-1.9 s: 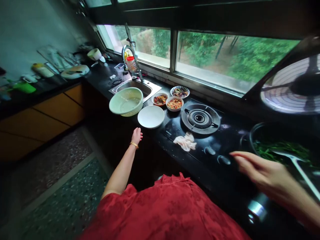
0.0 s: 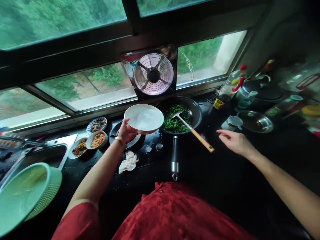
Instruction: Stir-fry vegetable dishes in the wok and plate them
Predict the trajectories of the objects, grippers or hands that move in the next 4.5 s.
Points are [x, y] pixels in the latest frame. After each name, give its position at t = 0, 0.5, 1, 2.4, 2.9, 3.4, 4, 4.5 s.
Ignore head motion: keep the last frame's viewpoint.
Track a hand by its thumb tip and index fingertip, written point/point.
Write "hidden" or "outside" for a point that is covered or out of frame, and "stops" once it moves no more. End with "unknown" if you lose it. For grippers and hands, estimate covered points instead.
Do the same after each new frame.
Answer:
plain white bowl: [144, 118] [146, 114] [148, 109] [132, 139] [160, 121] [167, 111] [166, 113] [139, 137]
metal spatula with wooden handle: [193, 131] [191, 128] [210, 109] [191, 125] [221, 100] [221, 101] [218, 101] [195, 103]
leafy green vegetables: [177, 119] [177, 119] [178, 118] [173, 121] [183, 117] [185, 117] [184, 116] [174, 120]
right hand: [221, 136]/[216, 132] [201, 138]/[195, 139] [219, 113]/[216, 112] [206, 138]/[200, 140] [235, 103]/[232, 101] [235, 103]/[233, 102] [231, 105]/[228, 103] [206, 101]/[204, 100]

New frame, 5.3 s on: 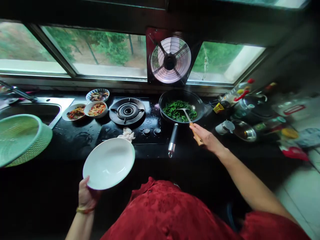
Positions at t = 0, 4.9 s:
left hand: [92, 175]/[93, 163] [170, 172]/[170, 173]
right hand: [198, 139]/[191, 130] [183, 199]/[179, 198]

